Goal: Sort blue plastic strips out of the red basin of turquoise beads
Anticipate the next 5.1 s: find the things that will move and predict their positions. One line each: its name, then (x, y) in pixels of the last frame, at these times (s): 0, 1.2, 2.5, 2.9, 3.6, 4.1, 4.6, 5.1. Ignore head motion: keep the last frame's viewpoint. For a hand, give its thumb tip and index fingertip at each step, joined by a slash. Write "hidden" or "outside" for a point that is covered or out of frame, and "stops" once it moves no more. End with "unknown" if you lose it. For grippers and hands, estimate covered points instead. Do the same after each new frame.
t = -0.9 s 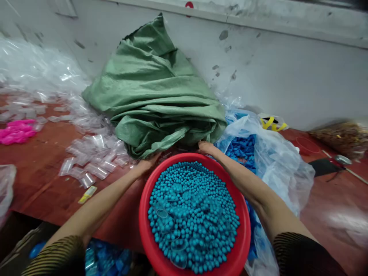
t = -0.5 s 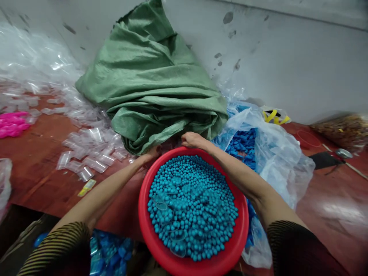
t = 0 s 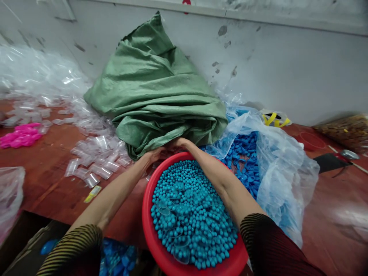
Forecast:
clear plastic containers: hidden (184, 165) (196, 169) (197, 170) (199, 172) (195, 175) (194, 176) (199, 175)
left hand: (172, 150)/(174, 153) (188, 168)/(188, 165) (198, 176)/(199, 175) (202, 157)/(198, 159) (207, 162)/(206, 168) (210, 177)/(207, 160) (187, 174)/(190, 165) (191, 180)/(195, 168)
right hand: (161, 145)/(161, 143) (210, 178)/(203, 169) (203, 183)/(201, 179) (201, 178)/(197, 167) (201, 177)/(196, 166) (197, 182)/(194, 169) (196, 184)/(194, 174) (199, 185)/(196, 172)

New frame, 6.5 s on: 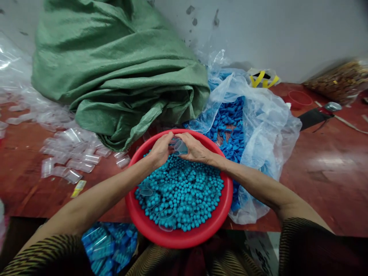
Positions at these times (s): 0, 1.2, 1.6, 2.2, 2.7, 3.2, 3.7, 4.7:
left hand: (173, 133)/(178, 136) (172, 148)/(174, 142) (171, 149)/(175, 145) (170, 150)/(176, 145) (176, 153)/(176, 147) (177, 159)/(179, 157) (181, 161)/(182, 156) (179, 164)/(183, 159)
right hand: (179, 153)/(172, 136) (172, 158)/(169, 152) unknown

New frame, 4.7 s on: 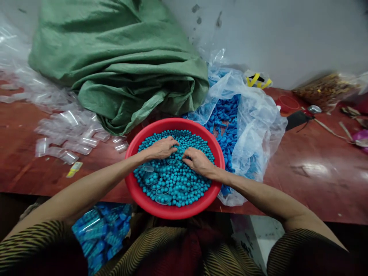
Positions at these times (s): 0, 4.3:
left hand: (176, 149)/(179, 147) (185, 112)/(189, 118)
right hand: (184, 160)/(183, 161) (194, 112)/(189, 110)

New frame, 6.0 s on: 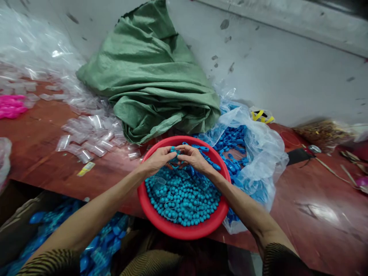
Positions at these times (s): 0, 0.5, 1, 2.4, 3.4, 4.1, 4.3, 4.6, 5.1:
small clear container of turquoise beads: (173, 155) (177, 154) (171, 152) (180, 154) (181, 154) (141, 151) (132, 169) hidden hidden
left hand: (179, 155)/(181, 153) (181, 153)/(179, 153) (179, 150)/(176, 150) (184, 157)/(185, 148) (187, 154)/(187, 144) (148, 149)/(145, 142) (132, 155)/(131, 150) (162, 146)/(164, 143) (186, 145)/(184, 146)
right hand: (177, 158)/(174, 150) (186, 156)/(188, 156) (185, 147)/(186, 146) (185, 157)/(181, 161) (174, 171)/(179, 142) (184, 149)/(179, 143) (183, 154)/(182, 154) (179, 155)/(181, 156) (181, 143)/(182, 145)

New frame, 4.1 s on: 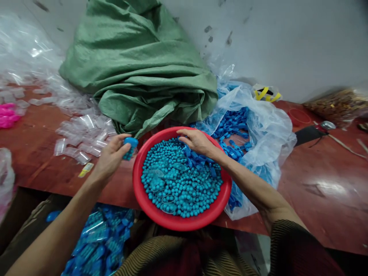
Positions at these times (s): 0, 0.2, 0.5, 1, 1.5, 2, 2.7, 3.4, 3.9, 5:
small clear container of turquoise beads: (129, 148) (126, 166) hidden hidden hidden (127, 161) stops
small clear container of turquoise beads: hidden hidden hidden (173, 136) (167, 140) (168, 140) (172, 140) (172, 141) (172, 145) (128, 159)
left hand: (136, 145)/(135, 138) (123, 153)/(122, 147) (153, 140)/(156, 137) (179, 136)/(178, 137) (172, 137)/(169, 138) (173, 139)/(174, 138) (177, 139)/(176, 131) (176, 143)/(175, 136) (176, 144)/(176, 135) (125, 151)/(124, 144)
right hand: (177, 140)/(172, 135) (179, 145)/(177, 145) (175, 147)/(177, 147) (174, 134)/(176, 136) (180, 138)/(183, 138) (175, 140)/(172, 138) (180, 137)/(174, 137) (178, 137)/(177, 133) (166, 160)/(169, 135) (153, 158)/(158, 154)

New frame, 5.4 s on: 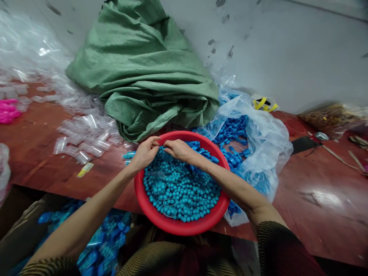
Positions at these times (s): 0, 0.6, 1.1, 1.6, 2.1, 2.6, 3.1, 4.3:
small clear container of turquoise beads: hidden (165, 146) (170, 147) (172, 147) (171, 148) (174, 148) (172, 149) (76, 184)
left hand: (161, 147)/(164, 140) (170, 144)/(168, 143) (175, 145)/(171, 144) (177, 148)/(176, 141) (176, 149)/(176, 140) (179, 150)/(176, 141) (176, 148)/(176, 138) (163, 158)/(166, 155)

